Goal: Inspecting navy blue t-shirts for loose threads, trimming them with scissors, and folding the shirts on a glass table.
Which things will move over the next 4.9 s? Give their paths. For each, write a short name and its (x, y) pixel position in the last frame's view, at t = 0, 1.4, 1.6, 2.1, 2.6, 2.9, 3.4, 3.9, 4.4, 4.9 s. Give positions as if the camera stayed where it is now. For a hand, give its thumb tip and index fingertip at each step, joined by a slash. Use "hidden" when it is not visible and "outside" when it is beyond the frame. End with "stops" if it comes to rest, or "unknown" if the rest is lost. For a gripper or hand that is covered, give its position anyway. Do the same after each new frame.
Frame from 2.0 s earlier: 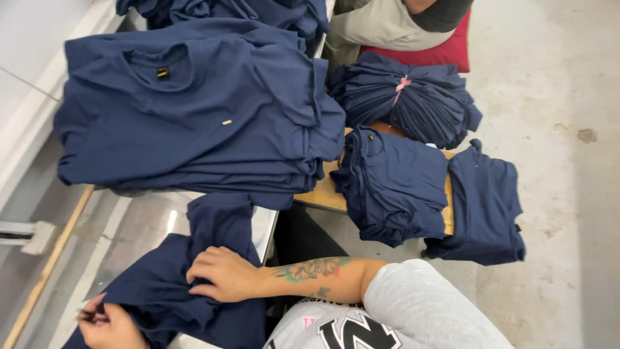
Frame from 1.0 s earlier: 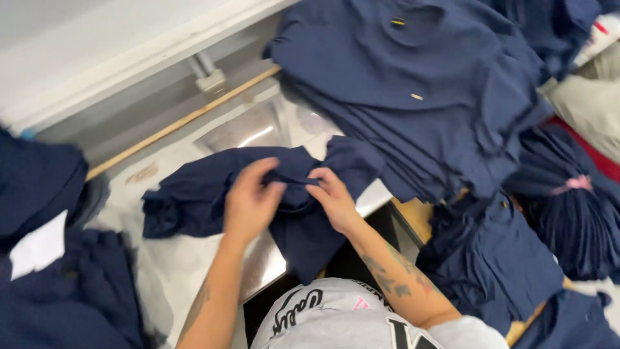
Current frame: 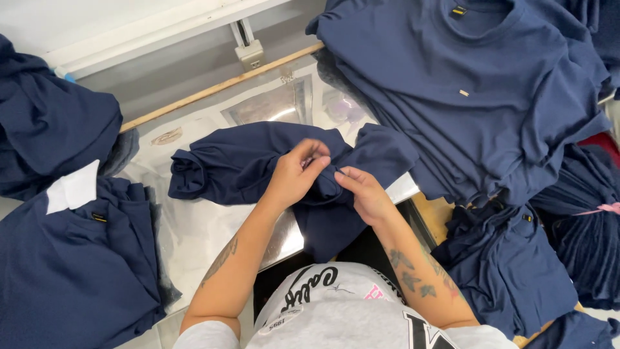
pink-handled thread snips: (307, 162) hidden hidden (251, 161) (229, 165) (233, 165) (256, 175) (252, 177) (254, 181) (230, 175)
right hand: (339, 174)/(337, 177) (352, 159)/(332, 161) (352, 162)/(331, 164) (354, 167)/(338, 164) (361, 172)/(356, 170) (362, 171)/(357, 171) (285, 180)/(282, 173) (298, 172)/(300, 177) (298, 172)/(298, 172) (320, 184)/(329, 162)

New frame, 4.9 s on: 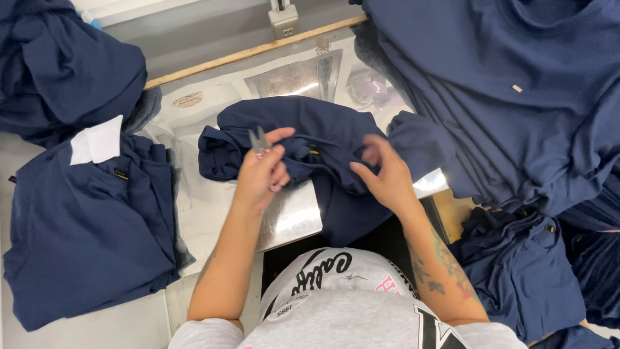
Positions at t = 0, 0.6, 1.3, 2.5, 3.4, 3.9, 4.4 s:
navy blue t-shirt: (320, 150) (329, 144) (347, 138) (343, 138) (351, 153) (340, 141) (323, 146)
pink-handled thread snips: (260, 146) (299, 154) (348, 163) (341, 162) hidden hidden hidden
left hand: (283, 149)/(289, 128) (358, 175)/(353, 161) (357, 160)/(358, 155) (359, 166)/(359, 159) (266, 139)/(270, 129) (341, 173)/(336, 154) (334, 172)/(333, 161)
right hand: (352, 167)/(365, 145) (371, 159)/(364, 155) (359, 170)/(366, 152) (365, 165)/(363, 158) (393, 181)/(405, 153) (372, 185)/(378, 172) (388, 164)/(394, 156)

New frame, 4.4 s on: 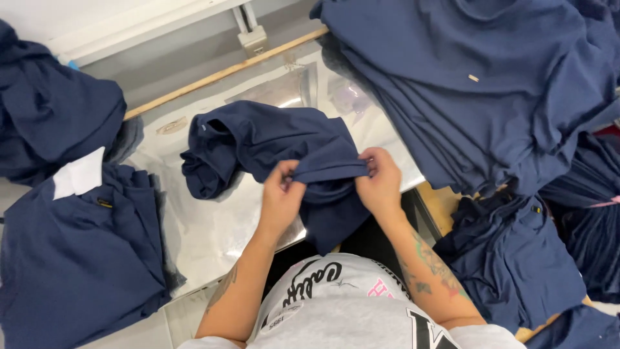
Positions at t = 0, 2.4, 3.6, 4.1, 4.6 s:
navy blue t-shirt: (460, 68) (492, 45) (258, 47) (269, 189) (272, 176)
left hand: (307, 179)/(305, 169) (301, 29)/(240, 19) outside (230, 187)/(233, 180) (334, 151)/(332, 125)
right hand: (359, 166)/(363, 157) outside unknown

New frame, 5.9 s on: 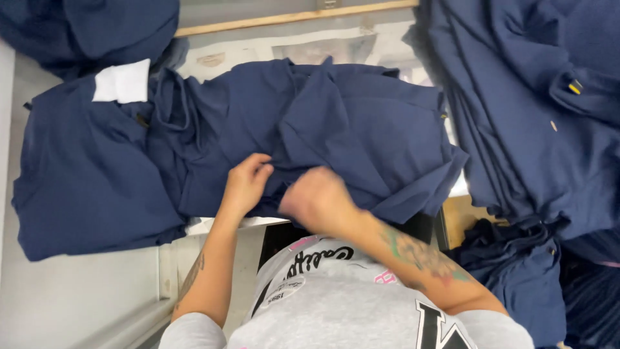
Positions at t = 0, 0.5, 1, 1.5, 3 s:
navy blue t-shirt: (310, 141) (303, 149) (291, 139) (311, 137) (347, 141)
left hand: (271, 165)/(271, 155) (174, 116)/(153, 97) (122, 127)/(123, 125) (235, 138)/(256, 104) (337, 198)/(339, 193)
right hand: (282, 199)/(287, 196) (481, 133)/(504, 124) (276, 140)/(277, 102) (409, 117)/(374, 111) (361, 209)/(369, 203)

